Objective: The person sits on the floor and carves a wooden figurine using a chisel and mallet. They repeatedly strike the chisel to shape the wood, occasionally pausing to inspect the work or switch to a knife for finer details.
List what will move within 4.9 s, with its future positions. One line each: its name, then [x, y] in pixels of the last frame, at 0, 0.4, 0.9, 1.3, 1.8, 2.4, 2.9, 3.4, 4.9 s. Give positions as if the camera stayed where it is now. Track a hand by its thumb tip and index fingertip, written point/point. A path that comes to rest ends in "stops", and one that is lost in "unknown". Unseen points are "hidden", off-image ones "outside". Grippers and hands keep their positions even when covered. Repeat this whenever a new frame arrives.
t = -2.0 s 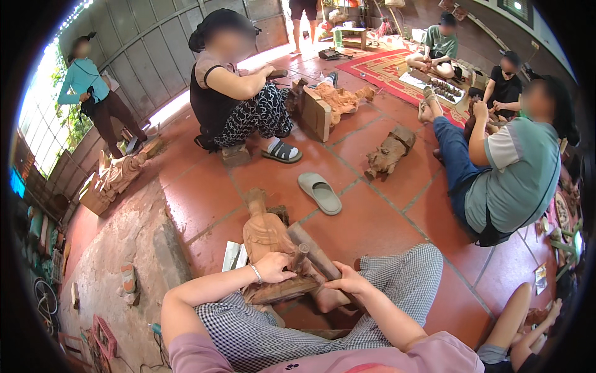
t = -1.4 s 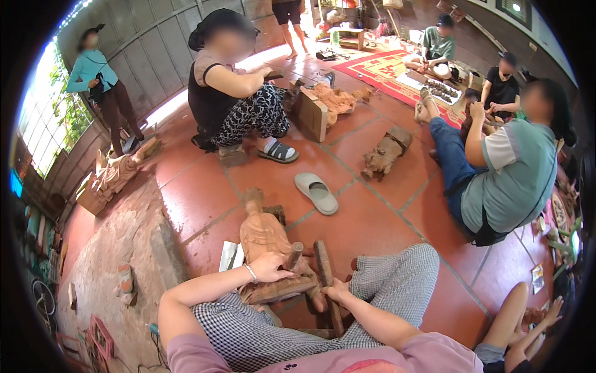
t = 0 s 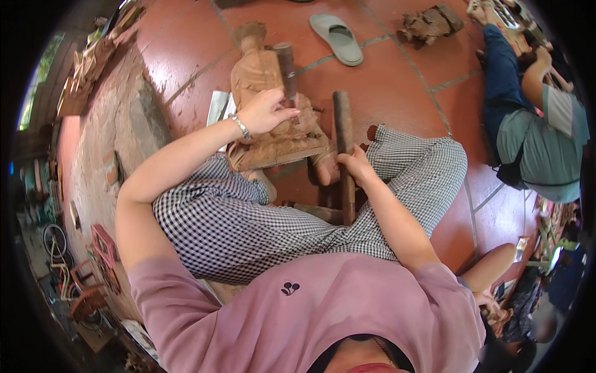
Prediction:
wooden-handled chisel: [288, 79] [316, 97] [323, 121] [314, 116] [312, 116] [314, 113] [313, 112] [314, 117] [262, 87]
long wooden mallet: [346, 154] [396, 103] [377, 109] [370, 111] [366, 110] [392, 92] [440, 103] [386, 104] [349, 154]
left hand: [294, 113]/[287, 105] [303, 122]/[306, 109] [298, 130]/[315, 112] [297, 127]/[310, 114] [294, 128]/[312, 113] [296, 129]/[309, 112] [296, 130]/[305, 117] [298, 131]/[308, 118] [286, 111]/[283, 110]
right hand: [338, 155]/[340, 149] [376, 131]/[387, 119] [403, 141]/[407, 113] [404, 141]/[404, 113] [398, 142]/[399, 112] [398, 132]/[406, 110] [400, 138]/[411, 119] [399, 148]/[399, 116] [341, 149]/[343, 148]

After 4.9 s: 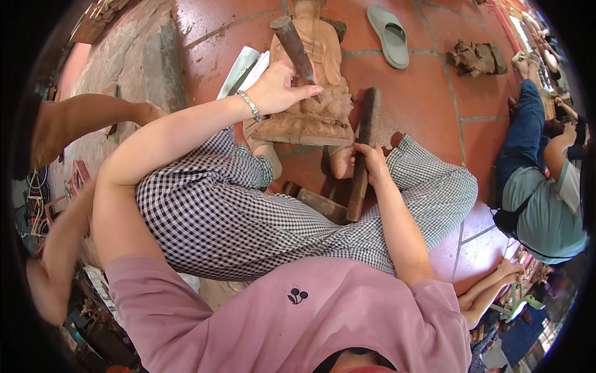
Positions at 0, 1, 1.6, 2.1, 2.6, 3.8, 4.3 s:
wooden-handled chisel: [298, 56] [342, 69] [352, 79] [343, 57] [350, 70] [356, 72] [356, 74]
long wooden mallet: [363, 152] [438, 73] [422, 80] [473, 100] [474, 101] [427, 96] [469, 115]
left hand: [318, 91]/[314, 88] [326, 98]/[320, 87] [328, 104]/[321, 90] [327, 94]/[317, 80] [326, 98]/[321, 86] [330, 96]/[330, 81] [329, 99]/[344, 75]
right hand: [357, 144]/[358, 144] [446, 122]/[456, 76] [437, 132]/[450, 86] [446, 131]/[466, 102] [442, 131]/[461, 105] [424, 145]/[441, 110] [433, 143]/[458, 117]

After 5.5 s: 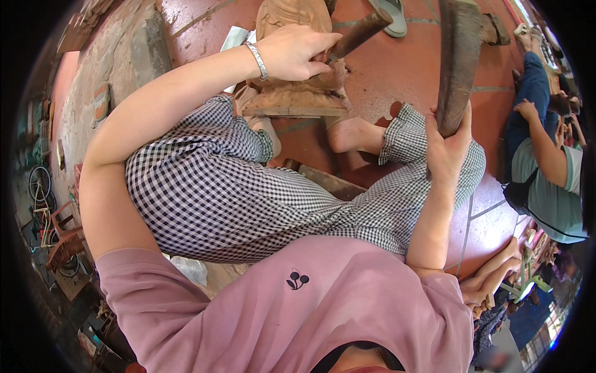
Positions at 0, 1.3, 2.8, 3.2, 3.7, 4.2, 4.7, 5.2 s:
wooden-handled chisel: [351, 41] [282, 19] [273, 5] [272, 8] [257, 17] [248, 22] [238, 33] [245, 32]
long wooden mallet: [455, 76] [393, 118] [371, 123] [375, 114] [380, 117] stops
left hand: [325, 68]/[340, 42] [304, 44]/[299, 39] [285, 34]/[283, 22] [284, 37]/[282, 23] [269, 44]/[265, 26] [258, 47]/[255, 37] [247, 53]/[245, 49] [248, 55]/[247, 50]
right hand: [431, 116]/[456, 84] [381, 124]/[387, 111] [347, 106]/[360, 101] [343, 118]/[361, 95] [321, 114]/[335, 103] [318, 115]/[331, 108] [328, 114]/[332, 109] [339, 107]/[339, 112]

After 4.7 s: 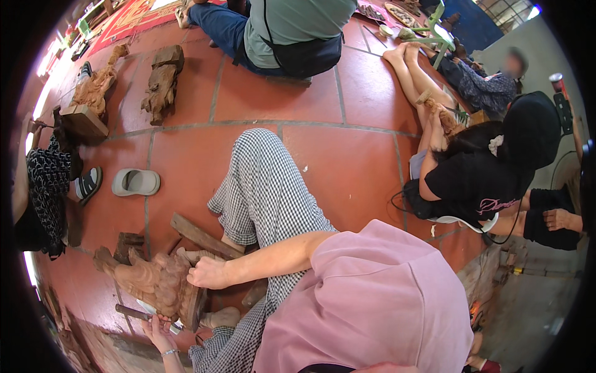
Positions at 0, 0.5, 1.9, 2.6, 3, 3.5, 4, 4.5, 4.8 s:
wooden-handled chisel: [137, 314] [137, 310] [119, 321] [122, 304] [131, 278] [129, 283] [131, 307] [128, 311] [130, 313]
left hand: [152, 315]/[149, 313] [153, 315]/[150, 314] [141, 310]/[135, 307] [156, 288]/[147, 282] [160, 270]/[156, 264] [157, 273]/[153, 267] [159, 288]/[153, 281] [150, 290]/[149, 285] [152, 293]/[150, 285]
right hand: [201, 281]/[198, 277] [193, 279]/[200, 274] [204, 245]/[199, 218] [207, 241]/[210, 239] [209, 242]/[211, 244] [206, 242]/[209, 244] [205, 242]/[209, 243] stops

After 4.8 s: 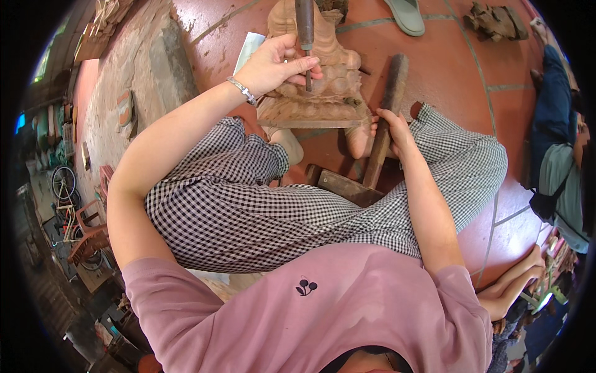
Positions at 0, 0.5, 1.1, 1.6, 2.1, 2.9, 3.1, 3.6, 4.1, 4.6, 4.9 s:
wooden-handled chisel: [305, 34] [295, 42] [145, 108] [167, 155] stops
long wooden mallet: [386, 121] [387, 120] [391, 124] [395, 118] [398, 119] [138, 61] [146, 102] [179, 119] [181, 136] stops
left hand: [315, 59]/[318, 52] [319, 73]/[317, 65] [160, 118]/[159, 118] [185, 155]/[185, 157] [166, 145]/[168, 149] [160, 44]/[169, 32] [151, 87]/[144, 92] [179, 120]/[175, 121] outside [530, 83]/[513, 48] [344, 26]/[336, 15]
right hand: [380, 109]/[381, 111] [380, 109]/[380, 111] [385, 109]/[384, 113] [392, 106]/[389, 110] [394, 108]/[393, 110] [220, 109]/[183, 60] [327, 81]/[326, 48] [390, 102]/[393, 94] [383, 106]/[383, 100] [378, 109]/[380, 105] [379, 110]/[383, 101]

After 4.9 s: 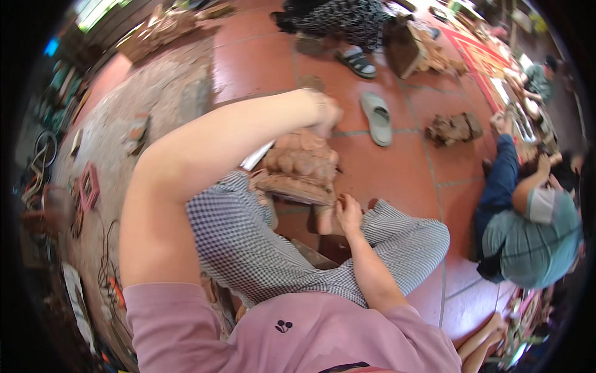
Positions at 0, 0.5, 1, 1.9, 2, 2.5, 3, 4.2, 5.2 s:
carved wooden Buddha figurine: [300, 157] [301, 146] [306, 149] [322, 159] [319, 159] [322, 160] [312, 158] [309, 141] [309, 141]
flat metal carving knife: hidden hidden hidden [259, 148] [259, 148] [259, 146] [250, 152] [354, 204] [361, 184]
white paper wrapper: [257, 156] [257, 156] [257, 156] [252, 146] stops
left hand: [328, 135]/[325, 127] [261, 136]/[257, 135] [272, 134]/[269, 130] [253, 178]/[252, 166] [259, 179]/[261, 165] [254, 168]/[250, 164] [250, 166]/[247, 164] [298, 223]/[309, 215] [326, 184]/[322, 176]
right hand: [339, 202]/[343, 195] [317, 206]/[326, 192] [344, 203]/[344, 196] [353, 209]/[356, 210] [350, 207]/[354, 208] [352, 210]/[356, 210] [351, 208]/[350, 207] [342, 184]/[339, 178] [342, 172]/[343, 176]

